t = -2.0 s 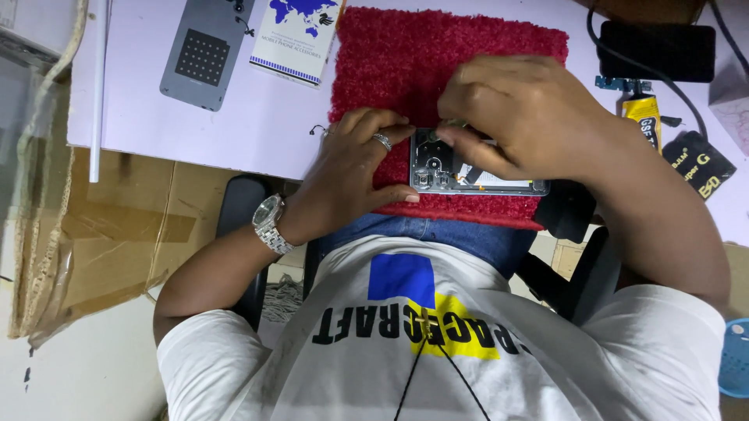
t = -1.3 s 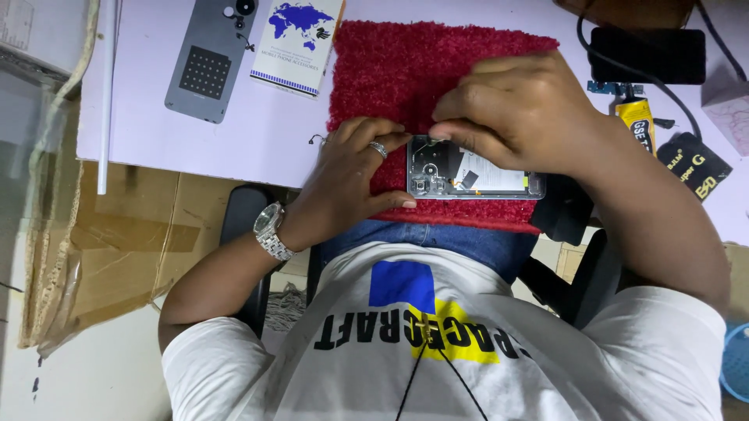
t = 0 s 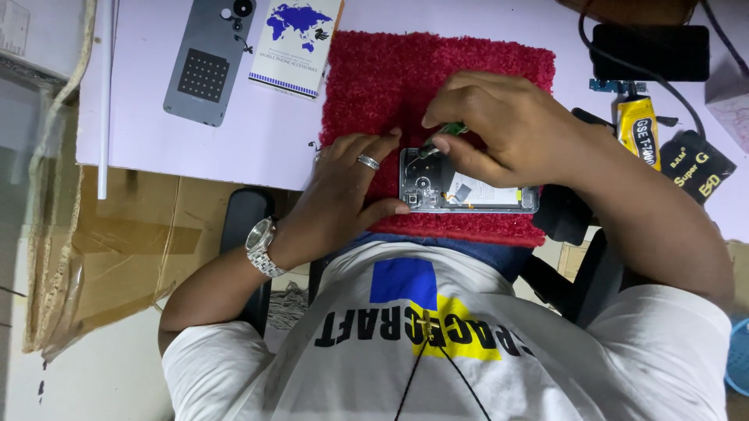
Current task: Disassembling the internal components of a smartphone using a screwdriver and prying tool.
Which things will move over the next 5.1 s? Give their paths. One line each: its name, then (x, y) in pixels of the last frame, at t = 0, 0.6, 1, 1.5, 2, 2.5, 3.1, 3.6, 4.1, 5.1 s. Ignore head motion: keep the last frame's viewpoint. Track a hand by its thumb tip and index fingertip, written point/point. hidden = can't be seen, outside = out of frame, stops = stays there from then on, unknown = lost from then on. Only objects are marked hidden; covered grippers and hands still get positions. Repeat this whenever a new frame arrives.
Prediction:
green-handled screwdriver: (449, 131) (459, 119) (453, 147) (445, 152) (444, 154) (432, 170) hidden hidden hidden hidden
left hand: (412, 207)/(398, 136) (409, 155)/(404, 150) (388, 133)/(401, 105) (409, 219)/(410, 140) (408, 219)/(408, 144) (408, 220)/(404, 148) (409, 219)/(408, 145) (409, 219)/(404, 149) (408, 220)/(407, 144) (408, 220)/(408, 145)
right hand: (439, 142)/(429, 123) (459, 116)/(455, 93) (439, 156)/(432, 141) (432, 162)/(426, 148) (436, 163)/(430, 149) (436, 176)/(409, 156) (434, 179)/(426, 182) (435, 176)/(416, 170) (437, 164)/(429, 169) (423, 172)/(429, 164)

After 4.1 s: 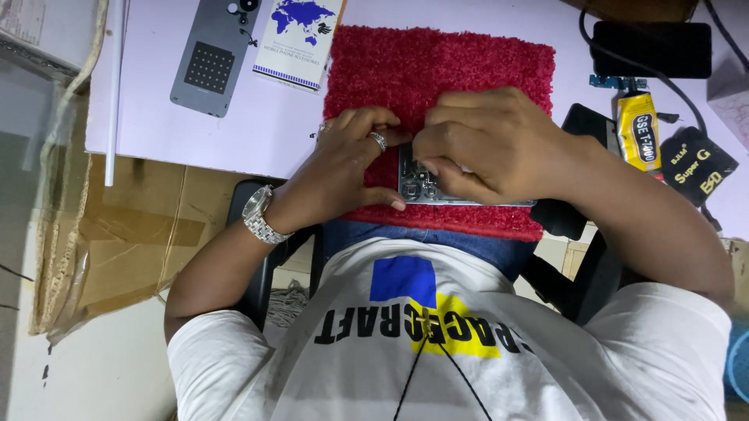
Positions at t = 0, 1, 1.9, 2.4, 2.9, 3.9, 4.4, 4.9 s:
right hand: (431, 150)/(424, 156) (418, 159)/(424, 151) (416, 163)/(425, 153) (417, 163)/(426, 152) (419, 165)/(426, 155) (428, 159)/(429, 151) (450, 152)/(439, 160) (411, 175)/(416, 172)

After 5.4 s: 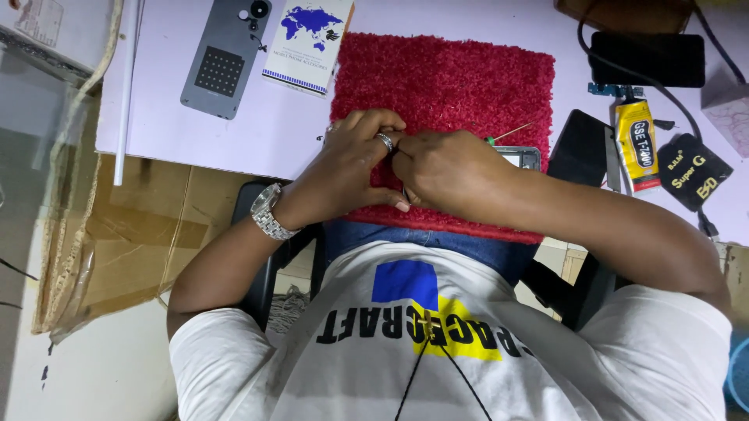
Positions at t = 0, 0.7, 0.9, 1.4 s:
green-handled screwdriver: (488, 141) (481, 136) (479, 134) (472, 129)
left hand: (407, 212)/(401, 148) (409, 211)/(415, 137) stops
right hand: (413, 176)/(416, 174) (435, 115)/(437, 111) (423, 118)/(438, 112) (472, 118)/(466, 87)

